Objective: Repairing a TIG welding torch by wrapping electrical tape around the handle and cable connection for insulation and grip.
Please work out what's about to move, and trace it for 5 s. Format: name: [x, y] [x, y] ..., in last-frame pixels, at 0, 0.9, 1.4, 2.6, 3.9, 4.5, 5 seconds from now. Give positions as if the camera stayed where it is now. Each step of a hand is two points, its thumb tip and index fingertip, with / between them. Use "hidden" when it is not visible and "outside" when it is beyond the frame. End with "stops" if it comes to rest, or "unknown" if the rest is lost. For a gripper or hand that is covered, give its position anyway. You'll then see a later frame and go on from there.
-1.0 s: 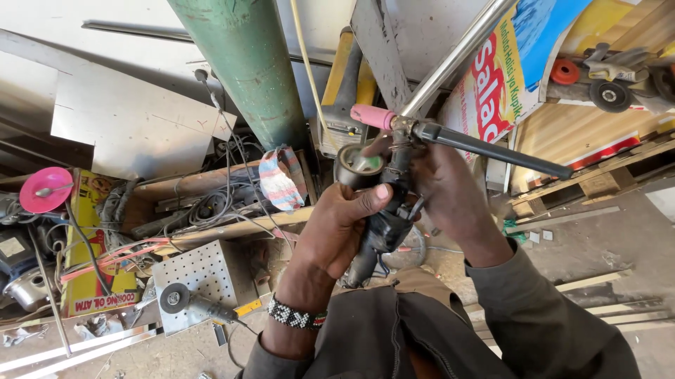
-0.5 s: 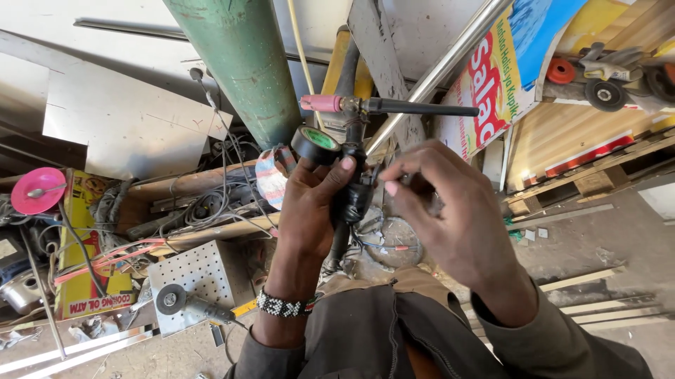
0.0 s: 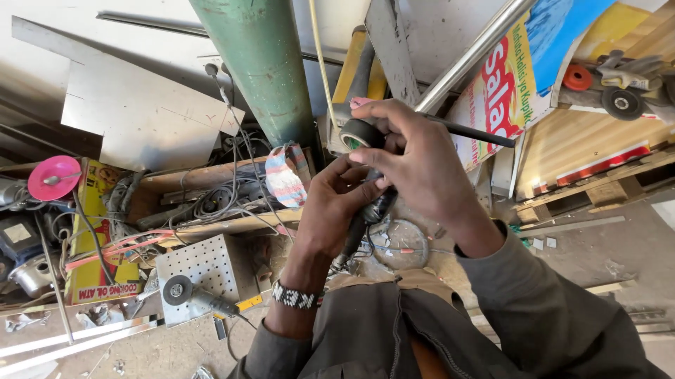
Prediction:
black TIG welding torch with pink nozzle: [382, 192] [369, 149] [377, 147] [385, 158] [418, 190] [393, 162] [410, 173]
roll of black electrical tape: [362, 136] [387, 158] [453, 160] [453, 163] [397, 143] [462, 149] [389, 144]
left hand: [386, 182]/[384, 158] [363, 156]/[374, 151] [362, 157]/[371, 149] [370, 155]/[371, 167] [408, 180]/[420, 176] [377, 164]/[387, 145] [392, 171]/[421, 183]
right hand: [350, 156]/[353, 112] [385, 181]/[388, 155] [425, 160]/[425, 150] [421, 158]/[424, 149] [402, 167]/[402, 109] [451, 159]/[452, 141] [407, 147]/[402, 145]

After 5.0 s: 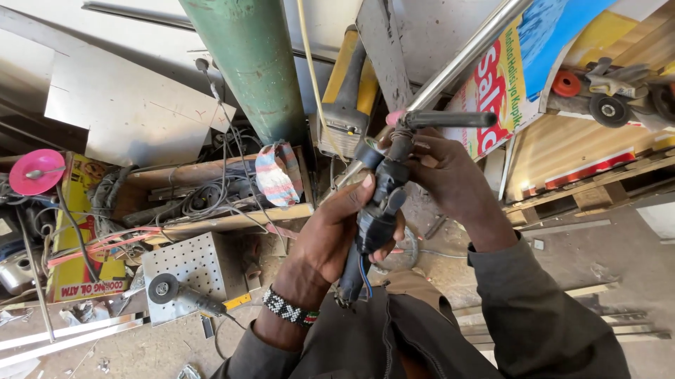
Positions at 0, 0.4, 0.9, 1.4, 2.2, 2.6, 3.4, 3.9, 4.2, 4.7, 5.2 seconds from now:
black TIG welding torch with pink nozzle: [389, 184] [372, 174] [365, 173] [372, 172] [381, 185] [379, 188] [358, 183] [368, 177] [367, 184] [374, 193] [364, 184]
roll of black electrical tape: [369, 154] [339, 144] [380, 153] [430, 166] [374, 154] [346, 159] [411, 173] [430, 167] [405, 173] [351, 158] [339, 147]
left hand: [371, 182]/[401, 194] [361, 170]/[373, 148] [354, 160]/[365, 153] [357, 160]/[382, 179] [375, 189]/[383, 192] [383, 187]/[385, 168] [360, 173]/[358, 164] [365, 177]/[369, 171] [358, 169]/[362, 189] [381, 182]/[388, 179] [376, 188]/[370, 165]
right hand: [387, 158]/[382, 155] [421, 172]/[405, 164] [378, 172]/[380, 128] [405, 165]/[398, 150] [384, 171]/[377, 143] [403, 169]/[399, 147] [392, 173]/[393, 164] [408, 171]/[400, 152] [388, 181]/[383, 162] [386, 184]/[391, 144] [356, 162]/[350, 111]

